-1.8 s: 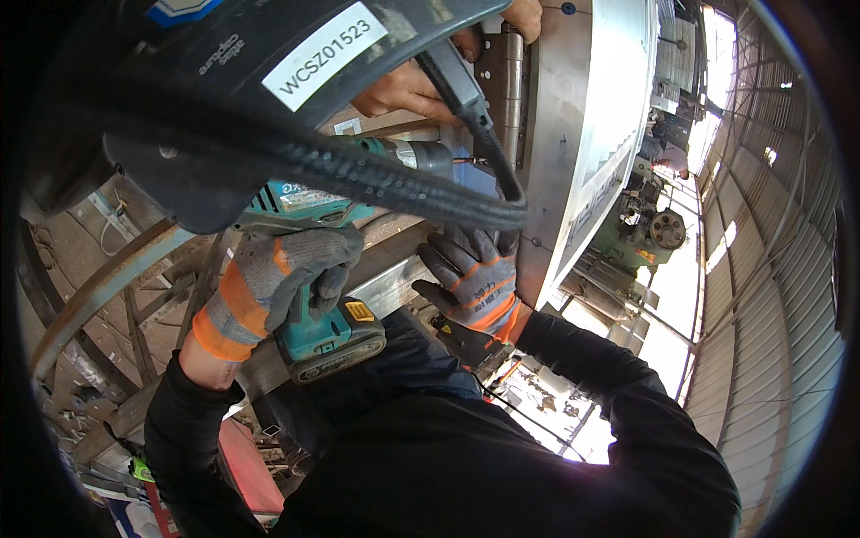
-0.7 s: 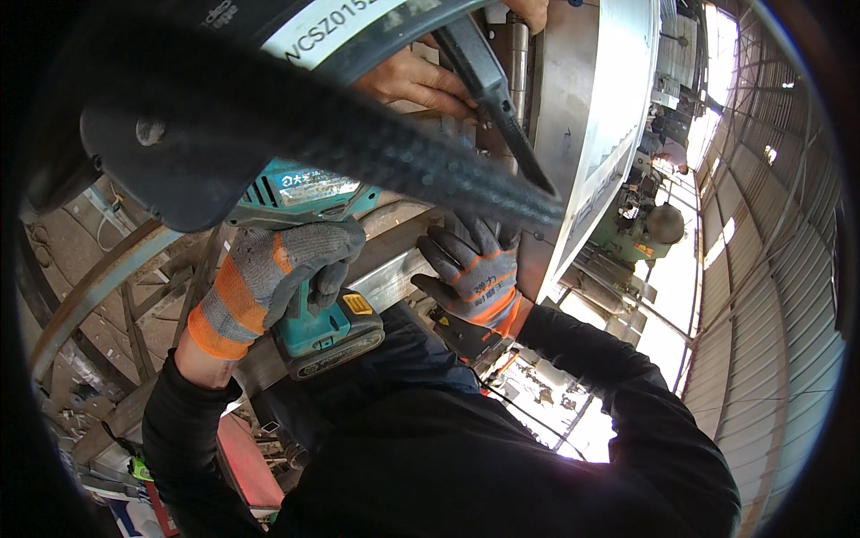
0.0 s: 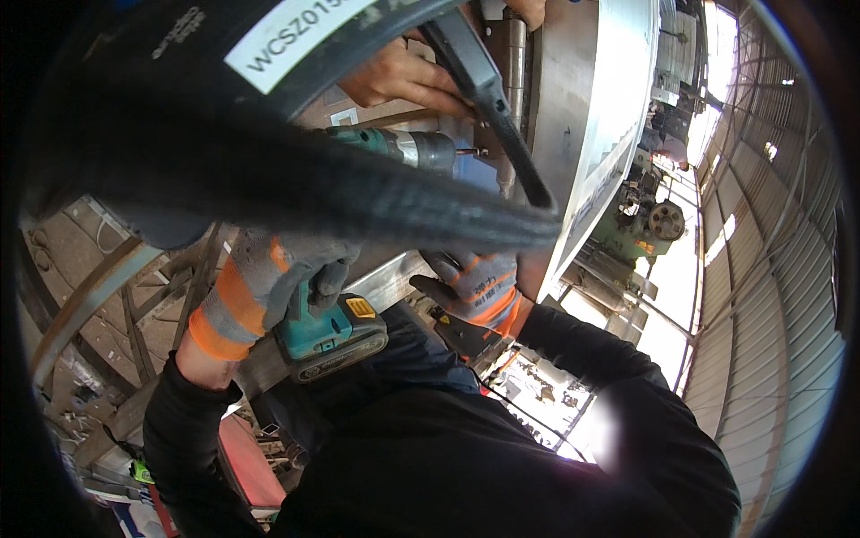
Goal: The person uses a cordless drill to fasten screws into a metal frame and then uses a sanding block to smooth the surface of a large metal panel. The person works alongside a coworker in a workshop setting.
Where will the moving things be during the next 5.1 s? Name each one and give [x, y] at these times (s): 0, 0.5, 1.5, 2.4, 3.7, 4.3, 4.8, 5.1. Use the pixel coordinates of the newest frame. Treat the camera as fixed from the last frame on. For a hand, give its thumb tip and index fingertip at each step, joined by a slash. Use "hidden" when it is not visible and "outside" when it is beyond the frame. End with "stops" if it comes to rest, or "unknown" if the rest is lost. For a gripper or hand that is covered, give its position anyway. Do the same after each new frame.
teal cordless drill: [352, 145] [323, 214] [328, 195] [329, 201] [340, 185] [360, 416] [337, 353] [329, 327]
left hand: [342, 236]/[342, 253] [358, 257]/[369, 251] [349, 246]/[365, 245] [359, 246]/[373, 251] [371, 238]/[400, 239] [371, 399]/[356, 373] [336, 266]/[326, 254] [329, 251]/[321, 243]
right hand: [421, 283]/[421, 245] [422, 279]/[422, 245] [421, 277]/[422, 243] [421, 277]/[423, 242] [425, 267]/[426, 237] [442, 247]/[435, 226] [450, 239]/[444, 228] [451, 239]/[445, 227]

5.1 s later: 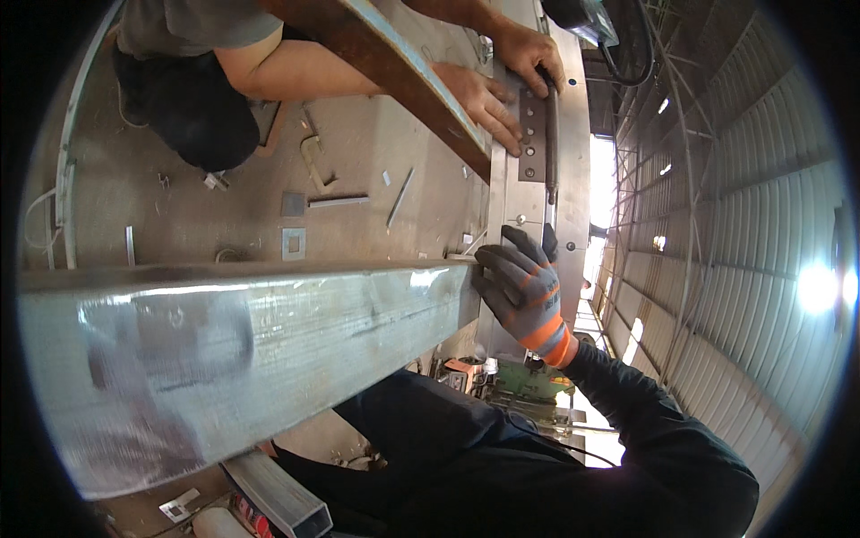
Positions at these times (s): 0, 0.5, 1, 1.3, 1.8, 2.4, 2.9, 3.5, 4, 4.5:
teal cordless drill: [300, 428] [270, 397] [381, 522] [493, 408] [459, 356] [454, 118] [460, 74] [509, 104] stops
left hand: [265, 375]/[257, 363] [275, 413]/[259, 394] outside/[362, 510] [491, 461]/[475, 427] [492, 413]/[461, 354] [462, 201]/[430, 193] [438, 112]/[407, 150] [215, 293]/[190, 225] [244, 311]/[234, 234] [261, 303]/[230, 252]
right hand: [481, 279]/[481, 259] [465, 287]/[462, 255] [436, 287]/[432, 244] [462, 278]/[468, 207] [453, 253]/[467, 192] [444, 213]/[501, 175] [428, 217]/[486, 181] [421, 216]/[485, 177] [424, 208]/[487, 179] [424, 196]/[487, 176]

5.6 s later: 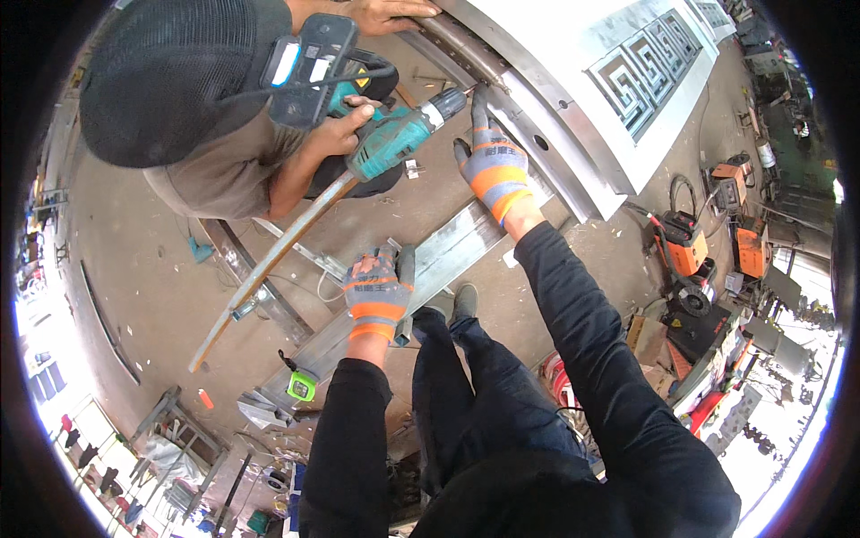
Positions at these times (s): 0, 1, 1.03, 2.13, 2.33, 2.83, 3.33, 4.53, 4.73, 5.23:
left hand: [399, 277]/[380, 256] [400, 240]/[381, 229] [401, 240]/[382, 228] [249, 410]/[247, 399] [220, 367]/[217, 352] [273, 266]/[249, 235] [250, 268]/[233, 231] [259, 266]/[235, 243] [257, 267]/[233, 246] [261, 268]/[245, 249]
right hand: [456, 144]/[480, 96] [505, 392]/[503, 365] [505, 393]/[503, 366] [367, 454]/[369, 425] [372, 469]/[375, 441] [375, 447]/[382, 425] [442, 330]/[463, 304] [462, 167]/[473, 149] stops

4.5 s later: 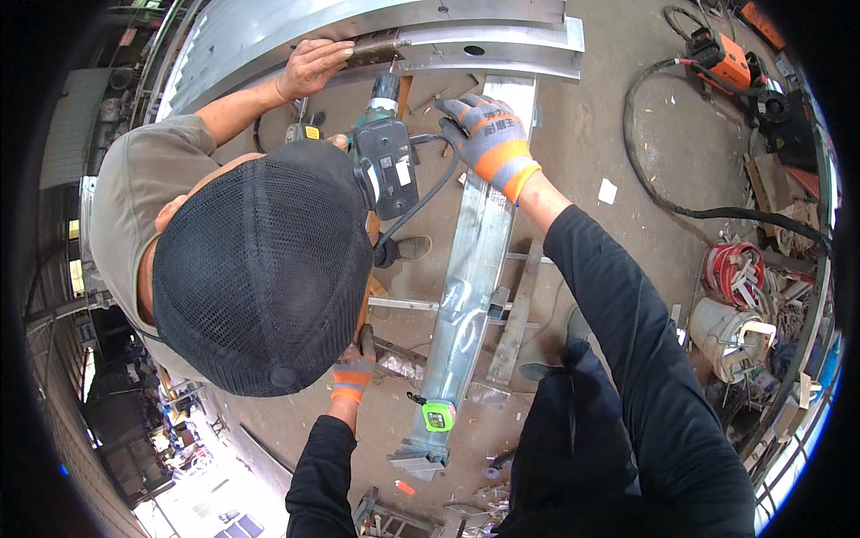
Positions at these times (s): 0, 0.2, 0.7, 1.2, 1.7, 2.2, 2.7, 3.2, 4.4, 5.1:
left hand: [366, 330]/[337, 322] [365, 332]/[337, 326] [366, 329]/[345, 321] [366, 331]/[341, 324] [367, 331]/[341, 320] [367, 330]/[343, 318] [370, 325]/[343, 315] [379, 309]/[350, 291] [597, 354]/[599, 358] [577, 355]/[576, 357]
right hand: [444, 124]/[442, 106] [445, 124]/[441, 104] [445, 123]/[441, 104] [445, 123]/[441, 104] [453, 128]/[441, 105] [446, 126]/[441, 104] [448, 126]/[444, 108] [619, 344]/[621, 319] [625, 382]/[627, 367] [614, 384]/[619, 372]

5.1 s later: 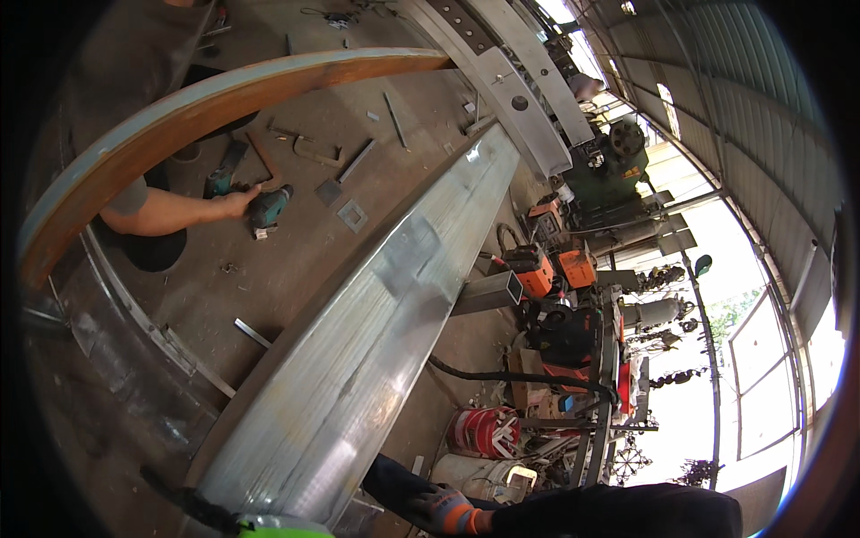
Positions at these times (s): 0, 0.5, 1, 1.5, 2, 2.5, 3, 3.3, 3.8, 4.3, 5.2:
left hand: [332, 485]/[327, 488] [337, 477]/[332, 478] [351, 484]/[344, 483] [355, 493]/[348, 489] [357, 503]/[351, 498] [351, 492]/[344, 485] [349, 497]/[342, 488] outside outside outside outside
right hand: [410, 518]/[411, 505] [412, 515]/[415, 504] [408, 515]/[412, 505] [405, 513]/[405, 497] [413, 514]/[410, 504] [412, 513]/[404, 500] [408, 512]/[401, 498] [394, 515]/[388, 496] [374, 465]/[371, 449] [410, 440]/[404, 430] [439, 459]/[430, 454]

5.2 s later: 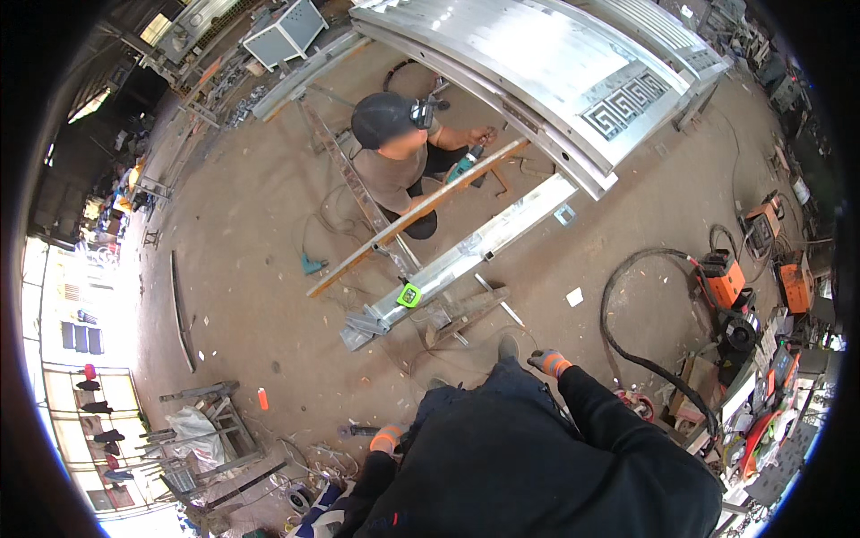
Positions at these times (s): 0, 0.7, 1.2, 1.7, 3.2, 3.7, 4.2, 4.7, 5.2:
left hand: [411, 439]/[403, 436] [362, 449]/[363, 447] [297, 418]/[298, 418] [250, 343]/[254, 347] [238, 286]/[237, 284] [216, 238]/[220, 242] [212, 177]/[213, 175] [223, 121]/[225, 123] [288, 31]/[289, 33]
right hand: [527, 362]/[529, 362] [489, 390]/[497, 386] [313, 383]/[319, 372] [255, 319]/[264, 311] [251, 288]/[265, 286] [219, 216]/[231, 214] [214, 148]/[221, 146] [244, 81]/[251, 79] [269, 39]/[276, 39]

